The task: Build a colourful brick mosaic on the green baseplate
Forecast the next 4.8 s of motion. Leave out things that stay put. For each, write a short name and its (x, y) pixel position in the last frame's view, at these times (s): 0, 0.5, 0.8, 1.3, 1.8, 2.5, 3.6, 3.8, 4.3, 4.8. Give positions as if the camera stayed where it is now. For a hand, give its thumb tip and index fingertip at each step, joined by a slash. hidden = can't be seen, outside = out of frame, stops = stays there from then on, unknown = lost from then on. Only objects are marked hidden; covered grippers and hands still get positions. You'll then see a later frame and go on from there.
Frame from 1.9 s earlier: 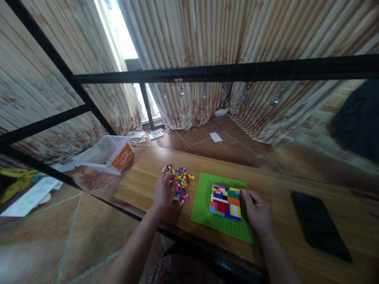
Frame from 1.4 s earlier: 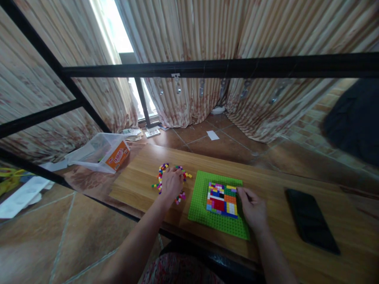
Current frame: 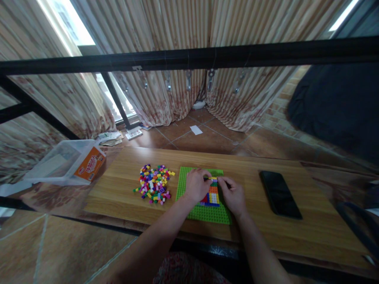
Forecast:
left hand: (210, 180)/(211, 178) (210, 180)/(212, 177) (211, 180)/(212, 178) (208, 181)/(210, 177) (158, 190)/(163, 189) (161, 191)/(165, 192) (214, 183)/(216, 183) (213, 183)/(215, 183) (216, 186)/(216, 186) (214, 186)/(213, 183)

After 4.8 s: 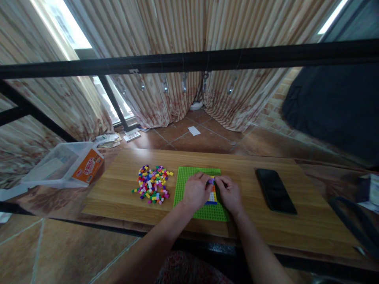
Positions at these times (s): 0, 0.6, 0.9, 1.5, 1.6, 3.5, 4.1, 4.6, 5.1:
left hand: (211, 184)/(211, 182) (211, 187)/(209, 183) (212, 185)/(211, 184) (205, 181)/(207, 180) (205, 181)/(208, 181) (159, 186)/(164, 184) (160, 199)/(164, 196) (157, 204)/(162, 199) (164, 200)/(165, 201)

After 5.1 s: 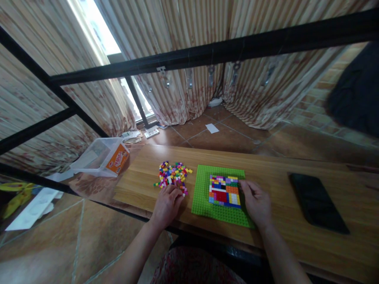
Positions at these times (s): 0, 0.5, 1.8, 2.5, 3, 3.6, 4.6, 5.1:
small pink brick: hidden hidden hidden hidden hidden (184, 195) (183, 191) (227, 193)
left hand: (183, 195)/(184, 197) (220, 173)/(223, 178) (226, 175)/(227, 178) (225, 174)/(228, 179) (213, 169)/(218, 169) (173, 203)/(175, 197) (174, 202)/(176, 194) (175, 201)/(177, 194)
right hand: (243, 183)/(237, 184) (243, 182)/(236, 183) (243, 181)/(235, 182) (243, 181)/(236, 183) (243, 183)/(237, 183) (204, 194)/(201, 191) (185, 192)/(183, 194) (229, 194)/(226, 190)

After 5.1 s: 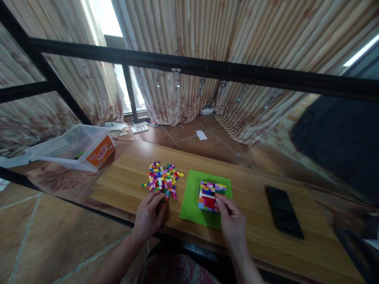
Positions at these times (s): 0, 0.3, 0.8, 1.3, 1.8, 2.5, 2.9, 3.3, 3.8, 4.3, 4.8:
small pink brick: (217, 200) (229, 195) (219, 188) (224, 190) (223, 188) hidden hidden hidden hidden hidden hidden
small magenta brick: hidden hidden hidden hidden hidden (175, 197) (175, 197) (175, 196) (215, 200) (224, 190) (221, 188)
right hand: (219, 201)/(216, 197) (231, 195)/(230, 193) (222, 189)/(220, 190) (227, 191)/(226, 191) (224, 188)/(225, 188) (232, 189)/(231, 188) (183, 202)/(179, 201) (177, 197)/(175, 200) (217, 201)/(216, 199) (226, 193)/(225, 191) (222, 190)/(225, 188)

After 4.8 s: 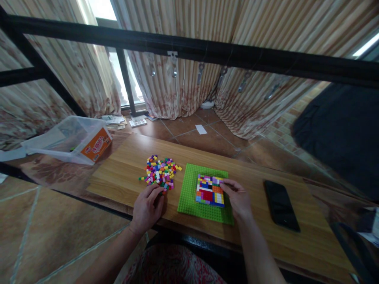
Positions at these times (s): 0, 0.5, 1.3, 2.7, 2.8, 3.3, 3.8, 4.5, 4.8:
small magenta brick: hidden hidden hidden (166, 197) (164, 197) (210, 189) (221, 182) stops
left hand: (162, 197)/(165, 190) (162, 197)/(165, 191) (163, 198)/(166, 192) (165, 199)/(168, 202) (164, 200)/(166, 206) (166, 202)/(166, 209) stops
right hand: (221, 184)/(223, 182) (220, 183)/(222, 178) (192, 190)/(189, 189) (168, 200)/(165, 193) (166, 202)/(164, 194) (212, 193)/(209, 190) (224, 184)/(222, 182) stops

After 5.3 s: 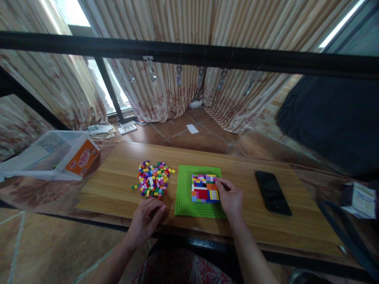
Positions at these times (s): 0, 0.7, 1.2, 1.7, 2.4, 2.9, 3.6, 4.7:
left hand: (165, 209)/(164, 213) (165, 209)/(165, 213) (167, 209)/(167, 213) (196, 179)/(198, 182) (205, 176)/(206, 178) (206, 177)/(205, 180) (150, 214)/(154, 213) (189, 183)/(195, 184)
right hand: (217, 181)/(215, 180) (216, 178)/(216, 177) (220, 177)/(217, 178) (234, 184)/(230, 184) (232, 185)/(228, 185) stops

